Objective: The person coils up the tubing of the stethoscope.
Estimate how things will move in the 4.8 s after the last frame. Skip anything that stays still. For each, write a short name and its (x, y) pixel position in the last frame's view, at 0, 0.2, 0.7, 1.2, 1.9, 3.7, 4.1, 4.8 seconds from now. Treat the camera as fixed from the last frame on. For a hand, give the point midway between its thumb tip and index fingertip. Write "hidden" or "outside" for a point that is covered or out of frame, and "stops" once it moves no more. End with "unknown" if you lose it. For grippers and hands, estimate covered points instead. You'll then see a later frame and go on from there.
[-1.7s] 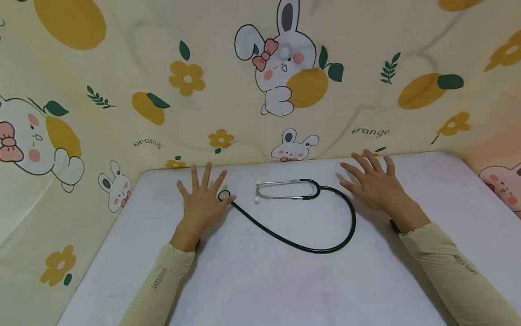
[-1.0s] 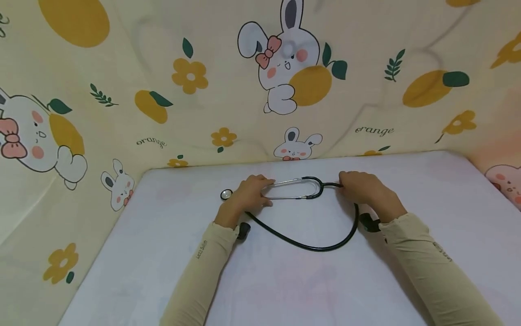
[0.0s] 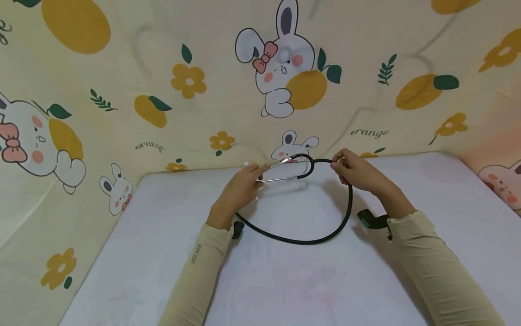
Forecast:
black stethoscope: (310, 172) (306, 171) (296, 175) (303, 186) (326, 212) (322, 186) (303, 172) (289, 182)
left hand: (271, 175) (265, 170) (256, 176) (260, 181) (281, 196) (288, 189) (273, 175) (274, 181)
right hand: (336, 165) (334, 168) (353, 168) (348, 155) (323, 165) unknown

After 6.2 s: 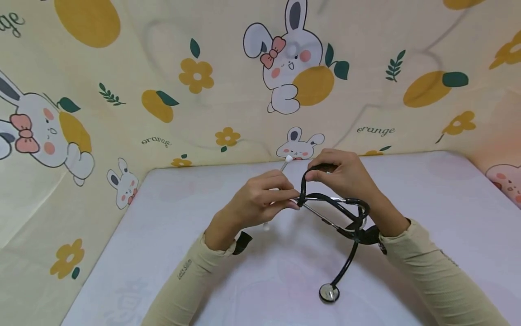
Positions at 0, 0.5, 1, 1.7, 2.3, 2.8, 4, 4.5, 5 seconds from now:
black stethoscope: (332, 203) (330, 185) (311, 167) (280, 150) (281, 156) (293, 182) (324, 199) (320, 200) (307, 179)
left hand: (304, 203) (305, 187) (288, 172) (263, 154) (268, 158) (289, 181) (307, 203) (308, 198) (292, 179)
right hand: (312, 175) (308, 170) (302, 174) (292, 186) (287, 196) (299, 183) (311, 171) (305, 176) (305, 171)

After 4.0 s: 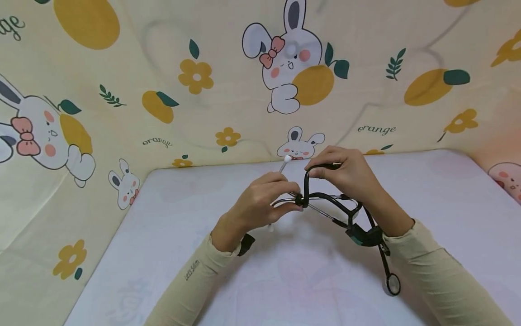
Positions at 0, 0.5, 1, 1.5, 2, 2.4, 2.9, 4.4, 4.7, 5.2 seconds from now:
black stethoscope: (324, 199) (320, 200) (307, 179) (296, 167) (284, 156) (277, 155) (272, 154) (296, 184) (307, 196) (317, 201)
left hand: (307, 203) (308, 198) (292, 179) (282, 170) (271, 161) (266, 158) (262, 155) (292, 183) (299, 194) (305, 203)
right hand: (312, 171) (305, 176) (305, 171) (296, 180) (303, 174) (297, 179) (292, 192) (304, 179) (308, 174) (313, 173)

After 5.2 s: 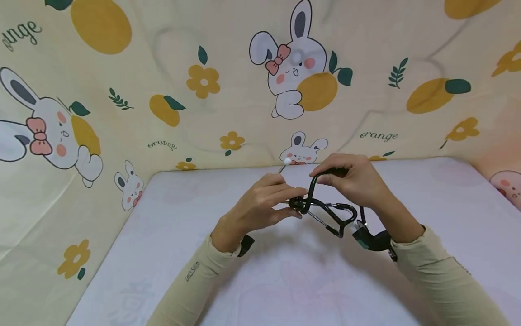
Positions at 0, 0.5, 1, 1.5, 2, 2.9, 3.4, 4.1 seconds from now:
black stethoscope: (321, 205) (317, 203) (308, 181) (289, 161) (278, 156) (274, 156) (278, 158) (294, 180)
left hand: (309, 206) (309, 202) (293, 181) (279, 165) (269, 159) (268, 157) (270, 159) (290, 177)
right hand: (317, 177) (311, 176) (312, 172) (304, 181) (301, 177) (288, 198) (290, 195) (305, 179)

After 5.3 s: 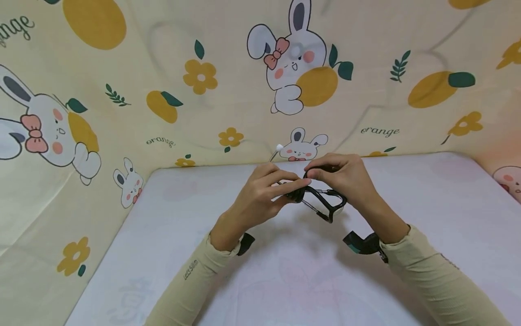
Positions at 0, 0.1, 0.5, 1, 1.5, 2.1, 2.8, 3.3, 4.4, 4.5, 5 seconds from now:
black stethoscope: (314, 194) (314, 194) (310, 184) (291, 162) (278, 156) (277, 159) (292, 156) (296, 157) (283, 159) (284, 159) (288, 159)
left hand: (309, 192) (309, 192) (303, 184) (285, 163) (273, 154) (270, 156) (284, 161) (287, 164) (281, 161) (282, 162) (286, 164)
right hand: (311, 171) (311, 171) (310, 168) (313, 166) (294, 179) (294, 188) (307, 169) (313, 164) (312, 173) stops

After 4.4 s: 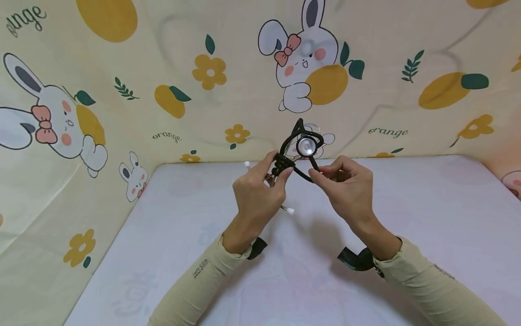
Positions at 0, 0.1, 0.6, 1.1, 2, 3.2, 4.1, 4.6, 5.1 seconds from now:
black stethoscope: (291, 158) (293, 157) (297, 158) (298, 158) (296, 156) (302, 159) (298, 157) (293, 170) (292, 182)
left hand: (290, 160) (291, 160) (295, 162) (296, 163) (292, 162) (299, 165) (291, 161) (289, 169) (288, 182)
right hand: (321, 173) (321, 172) (324, 170) (325, 171) (322, 156) (325, 157) (327, 155) (312, 171) (310, 183)

